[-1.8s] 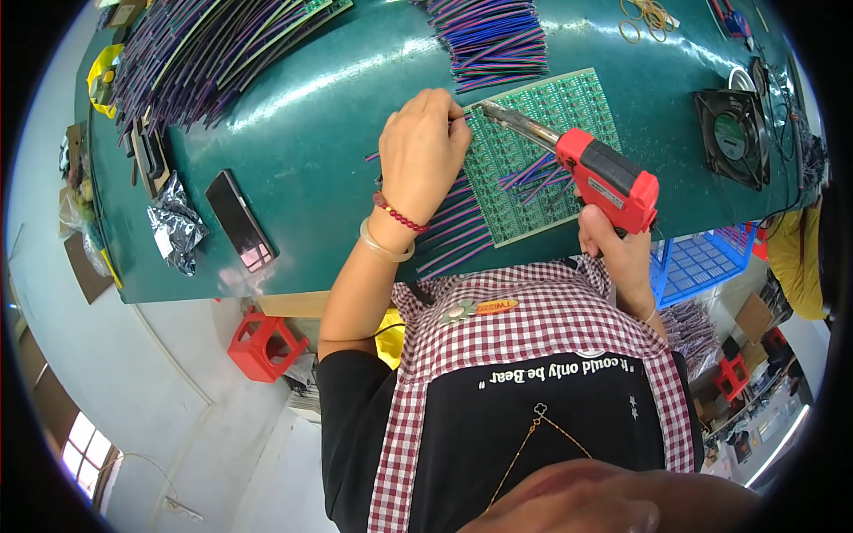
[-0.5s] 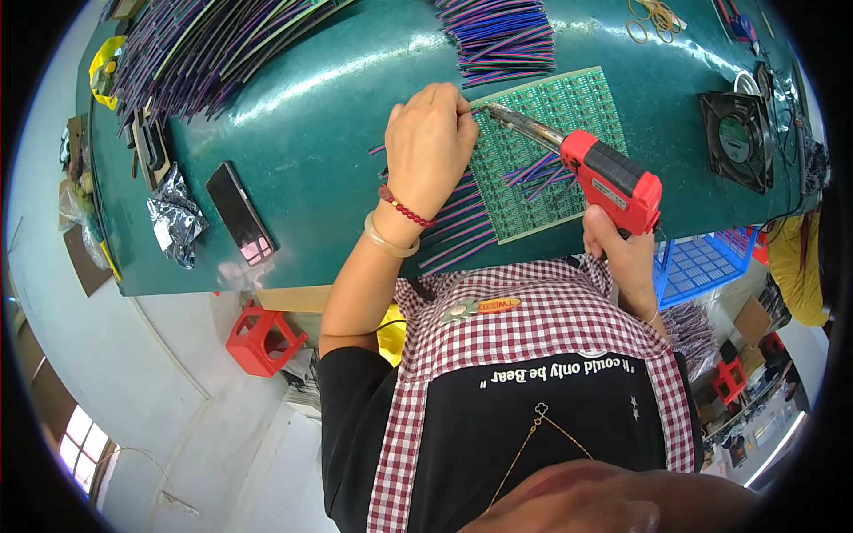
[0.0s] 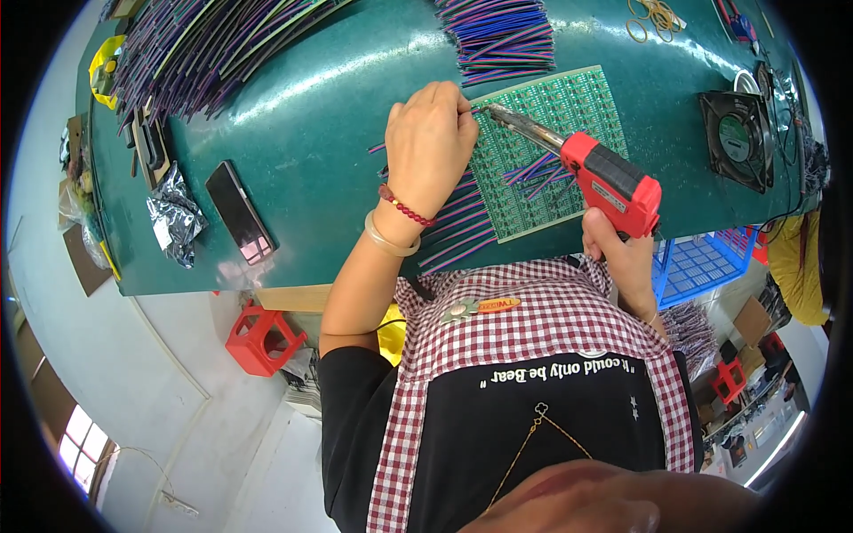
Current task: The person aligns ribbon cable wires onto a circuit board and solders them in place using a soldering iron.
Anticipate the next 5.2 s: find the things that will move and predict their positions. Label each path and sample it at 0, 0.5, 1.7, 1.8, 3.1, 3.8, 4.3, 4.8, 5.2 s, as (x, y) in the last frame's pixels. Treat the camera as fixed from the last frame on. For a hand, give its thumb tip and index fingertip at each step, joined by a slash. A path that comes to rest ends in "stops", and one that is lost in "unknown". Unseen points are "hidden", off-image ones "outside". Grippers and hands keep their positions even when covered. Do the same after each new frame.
red soldering gun: (597, 173) (597, 170) (598, 169) (598, 169) (601, 170) (599, 169) (613, 169) (597, 166) (626, 165)
right hand: (583, 214)/(584, 203) (584, 210)/(584, 198) (584, 209)/(584, 201) (585, 208)/(585, 201) (587, 206)/(586, 202) (585, 207)/(584, 198) (598, 206)/(598, 198) (586, 203)/(584, 196) (613, 202)/(605, 190)

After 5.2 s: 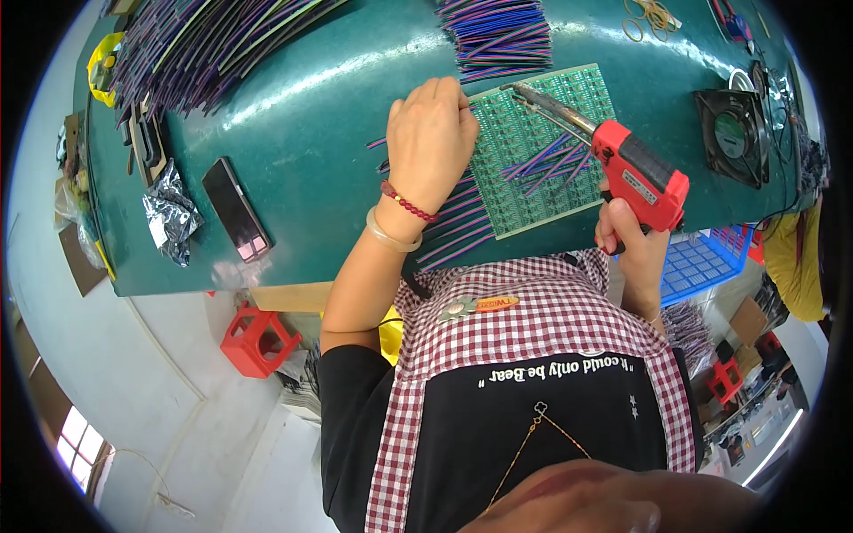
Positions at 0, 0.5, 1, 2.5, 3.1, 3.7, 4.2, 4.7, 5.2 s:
red soldering gun: (625, 163) (652, 173) (773, 220) (654, 177) (605, 169) (606, 180) (601, 179) (611, 181) (603, 180)
multicolored ribbon cable: hidden hidden hidden (415, 126) (433, 141) (435, 142) (435, 142) hidden hidden
left hand: (460, 110)/(457, 107) (456, 110)/(453, 107) (512, 145)/(507, 133) (443, 106)/(442, 103) (465, 123)/(467, 120) stops
right hand: (611, 199)/(604, 187) (637, 210)/(628, 187) (762, 241)/(748, 201) (648, 221)/(622, 185) (593, 211)/(588, 209) (587, 223)/(593, 206) (587, 224)/(593, 205) (596, 224)/(598, 207) (589, 223)/(592, 210)

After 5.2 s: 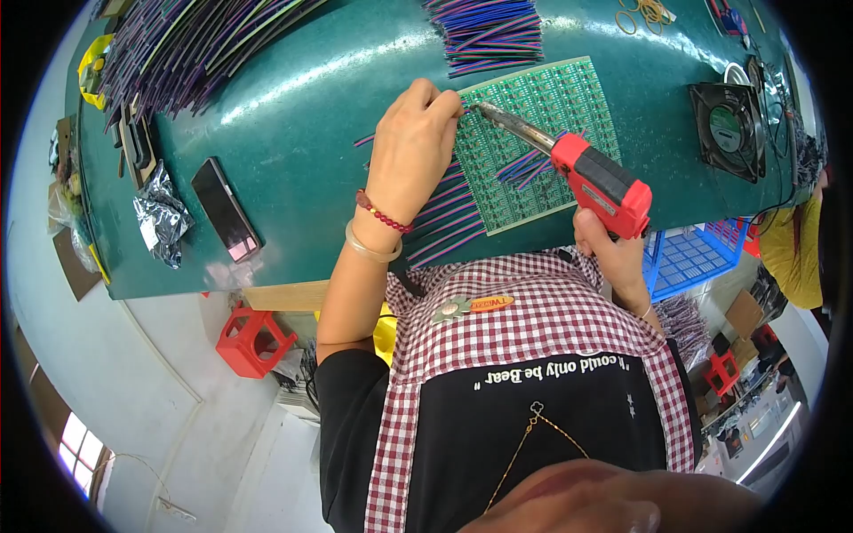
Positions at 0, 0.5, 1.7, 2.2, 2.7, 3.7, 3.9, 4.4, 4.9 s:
red soldering gun: (588, 172) (591, 174) (589, 171) (614, 167) (608, 167) (668, 169) (638, 173) (587, 170) (582, 177)
multicolored ribbon cable: hidden hidden hidden hidden hidden (487, 137) (420, 135) (413, 142) (411, 146)
right hand: (573, 216)/(576, 203) (574, 218)/(578, 200) (577, 212)/(578, 198) (596, 209)/(595, 205) (592, 208)/(587, 194) (653, 202)/(633, 171) (635, 209)/(615, 174) (575, 209)/(573, 212) (564, 219)/(569, 198)

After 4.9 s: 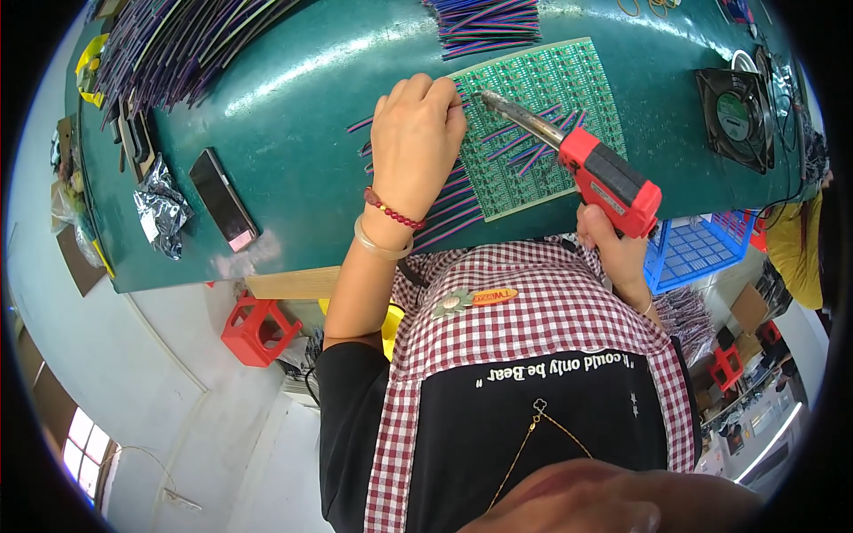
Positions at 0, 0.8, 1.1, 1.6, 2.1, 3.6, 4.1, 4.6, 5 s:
red soldering gun: (596, 169) (591, 170) (592, 167) (599, 169) (593, 170) (600, 171) (597, 167) (603, 169) (616, 168)
right hand: (576, 213)/(581, 191) (575, 214)/(583, 191) (576, 211)/(585, 191) (580, 213)/(587, 190) (576, 215)/(585, 191) (581, 215)/(589, 189) (580, 210)/(587, 187) (586, 211)/(592, 188) (596, 210)/(599, 191)

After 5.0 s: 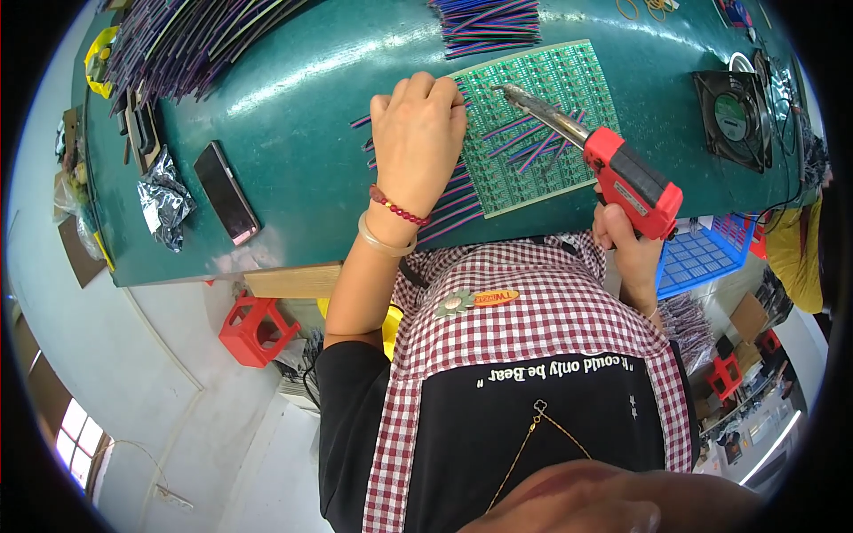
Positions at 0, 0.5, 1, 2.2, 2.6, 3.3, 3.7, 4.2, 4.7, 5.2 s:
red soldering gun: (617, 169) (646, 162) (677, 174) (593, 183) (588, 187) (596, 186) (598, 183) (598, 184) (603, 183) (592, 174)
multicolored ribbon cable: (518, 121) (522, 119) (465, 115) (421, 132) stops
left hand: (451, 107)/(450, 105) (513, 128)/(509, 124) (492, 105)/(485, 101) (458, 113)/(454, 112) stops
right hand: (597, 210)/(600, 192) (628, 198)/(618, 178) (659, 207)/(646, 176) (571, 224)/(579, 208) (569, 227)/(579, 212) (574, 227)/(584, 205) (578, 224)/(585, 200) (578, 225)/(582, 204) (583, 224)/(588, 202) (576, 214)/(581, 193)

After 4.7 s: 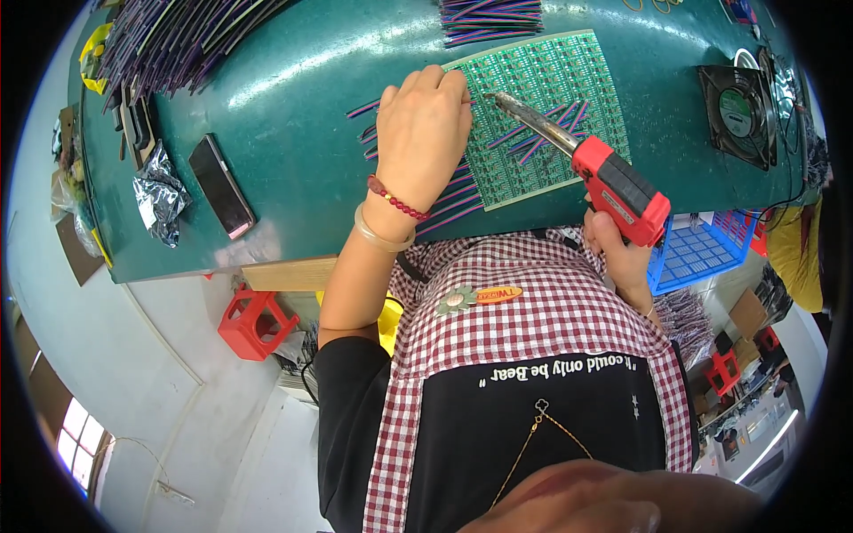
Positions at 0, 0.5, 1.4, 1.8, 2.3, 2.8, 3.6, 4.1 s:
red soldering gun: (608, 177) (597, 168) (653, 169) (660, 173) (690, 179) (630, 179) (600, 182) (599, 190)
multicolored ribbon cable: (525, 127) (525, 127) (525, 127) (525, 127) (523, 112) (424, 135) stops
right hand: (587, 219)/(592, 196) (580, 208)/(585, 187) (631, 204)/(625, 178) (641, 207)/(629, 177) (670, 211)/(657, 177) (618, 216)/(601, 186) (584, 221)/(579, 210) (579, 230)/(579, 211)

